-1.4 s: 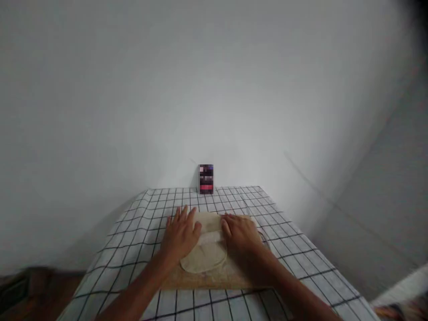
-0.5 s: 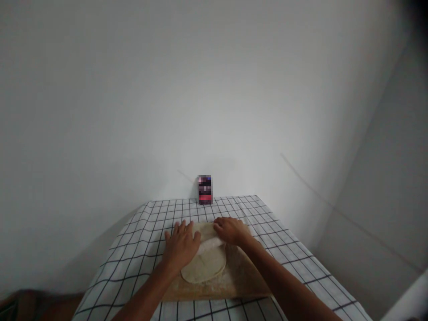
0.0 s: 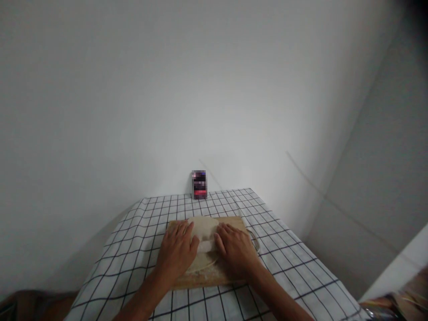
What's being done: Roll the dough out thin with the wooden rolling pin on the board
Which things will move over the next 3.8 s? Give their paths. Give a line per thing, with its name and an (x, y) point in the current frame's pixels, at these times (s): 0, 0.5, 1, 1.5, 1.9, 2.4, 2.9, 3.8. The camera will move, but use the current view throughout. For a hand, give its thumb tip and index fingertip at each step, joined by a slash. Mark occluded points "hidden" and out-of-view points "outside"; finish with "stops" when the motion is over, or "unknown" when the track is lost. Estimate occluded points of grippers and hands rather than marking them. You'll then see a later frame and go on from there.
wooden rolling pin: (207, 246) (205, 243) (204, 234) (206, 239) (209, 250) (206, 239) stops
left hand: (194, 237)/(193, 225) (193, 241)/(196, 231) (192, 231)/(190, 222) (197, 236)/(195, 223) (206, 261)/(202, 237) (193, 247)/(199, 237) (204, 245)/(199, 229) unknown
right hand: (216, 235)/(215, 233) (208, 225)/(210, 224) (197, 217)/(199, 211) (212, 221)/(210, 219) (221, 242)/(218, 226) (209, 222)/(209, 220) (213, 224)/(210, 223) (202, 219)/(201, 220)

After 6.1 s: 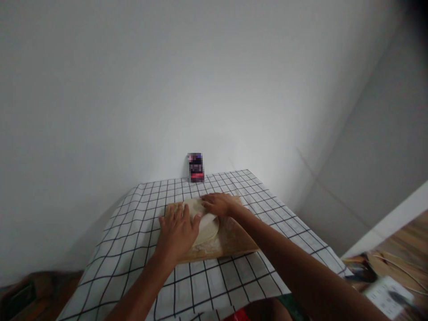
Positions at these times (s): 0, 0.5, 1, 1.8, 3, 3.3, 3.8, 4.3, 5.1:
wooden rolling pin: (205, 221) (211, 228) (212, 241) (204, 238) (204, 223) (202, 229) (203, 225) stops
left hand: (197, 218)/(189, 209) (208, 226)/(196, 210) (204, 251)/(204, 226) (184, 229)/(187, 231) (192, 199)/(194, 201) (185, 216)/(189, 204) (190, 205)/(193, 198) (195, 199)/(197, 199) (190, 207)/(190, 199)
right hand: (202, 203)/(201, 200) (218, 215)/(214, 206) (223, 231)/(216, 222) (219, 217)/(224, 230) (221, 216)/(221, 216) (220, 222)/(219, 222) (219, 217)/(218, 220) (220, 214)/(218, 216) (219, 212)/(220, 215)

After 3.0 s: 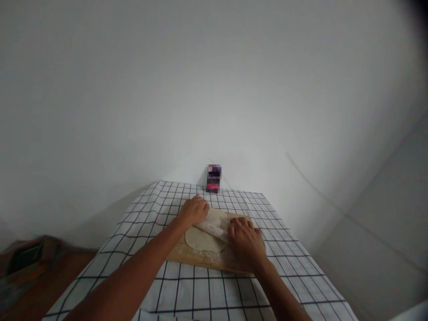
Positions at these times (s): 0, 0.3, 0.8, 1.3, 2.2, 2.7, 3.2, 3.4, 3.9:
left hand: (207, 205)/(208, 207) (198, 218)/(203, 208) (204, 209)/(207, 204) (209, 206)/(210, 207) (204, 211)/(204, 204) (207, 210)/(205, 207) (202, 220)/(201, 211) (208, 211)/(204, 205) unknown
right hand: (232, 228)/(231, 228) (230, 233)/(228, 233) (231, 228)/(228, 231) (232, 225)/(229, 228) (231, 223)/(231, 227) (233, 225)/(231, 225) (231, 236)/(226, 231) (233, 226)/(230, 226) (232, 226)/(229, 223)

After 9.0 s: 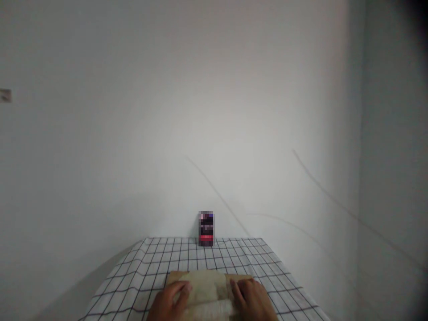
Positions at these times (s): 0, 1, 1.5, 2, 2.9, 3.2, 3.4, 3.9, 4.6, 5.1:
wooden rolling pin: (210, 309) outside outside (207, 313) (214, 303) (212, 300) (214, 301) (221, 314) (211, 293) (209, 293)
right hand: (233, 281)/(237, 303) (229, 283)/(238, 310) (231, 284)/(243, 312) (228, 274)/(236, 294) (222, 268)/(231, 290) (221, 266)/(217, 268) (222, 268)/(216, 270) (235, 295)/(226, 285) (220, 265)/(221, 272) (220, 268)/(218, 271)

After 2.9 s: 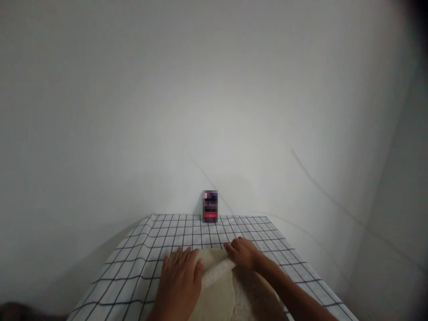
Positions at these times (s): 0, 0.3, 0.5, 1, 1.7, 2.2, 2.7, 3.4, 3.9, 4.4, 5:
wooden rolling pin: (215, 273) (213, 270) (215, 271) (222, 284) (212, 264) (211, 264) (214, 267) (215, 271) (210, 260) (213, 264) (223, 288)
left hand: (197, 265)/(200, 255) (196, 264)/(198, 253) (197, 260)/(197, 248) (205, 274)/(204, 257) (194, 241)/(192, 240) (194, 241)/(192, 241) (195, 249)/(195, 247) (196, 252)/(196, 251) (194, 237)/(191, 244) (195, 245)/(193, 248) (207, 279)/(204, 264)
right hand: (224, 243)/(232, 261) (222, 241)/(219, 242) (223, 243)/(217, 244) (236, 268)/(227, 258) (221, 240)/(222, 245) (221, 242)/(219, 245) (228, 252)/(225, 253) unknown

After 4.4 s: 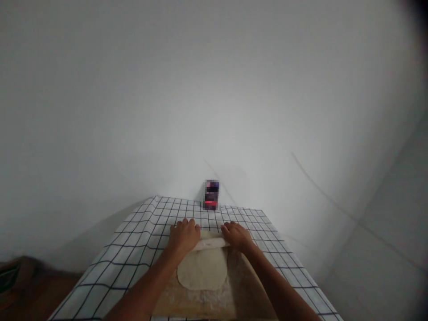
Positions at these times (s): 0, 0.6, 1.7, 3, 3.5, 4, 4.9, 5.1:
wooden rolling pin: (211, 243) (218, 262) (208, 238) (211, 239) (215, 245) (216, 259) (215, 240) (216, 246)
left hand: (197, 225)/(194, 228) (206, 253)/(203, 242) (199, 218)/(195, 224) (202, 222)/(199, 221) (203, 232)/(201, 223) (205, 252)/(203, 236) (204, 228)/(203, 222) (204, 235)/(204, 226)
right hand: (223, 228)/(223, 233) (233, 252)/(226, 249) (222, 218)/(222, 225) (222, 221)/(220, 226) (229, 235)/(225, 236) (232, 253)/(228, 243) (228, 227)/(225, 225) (230, 235)/(227, 234)

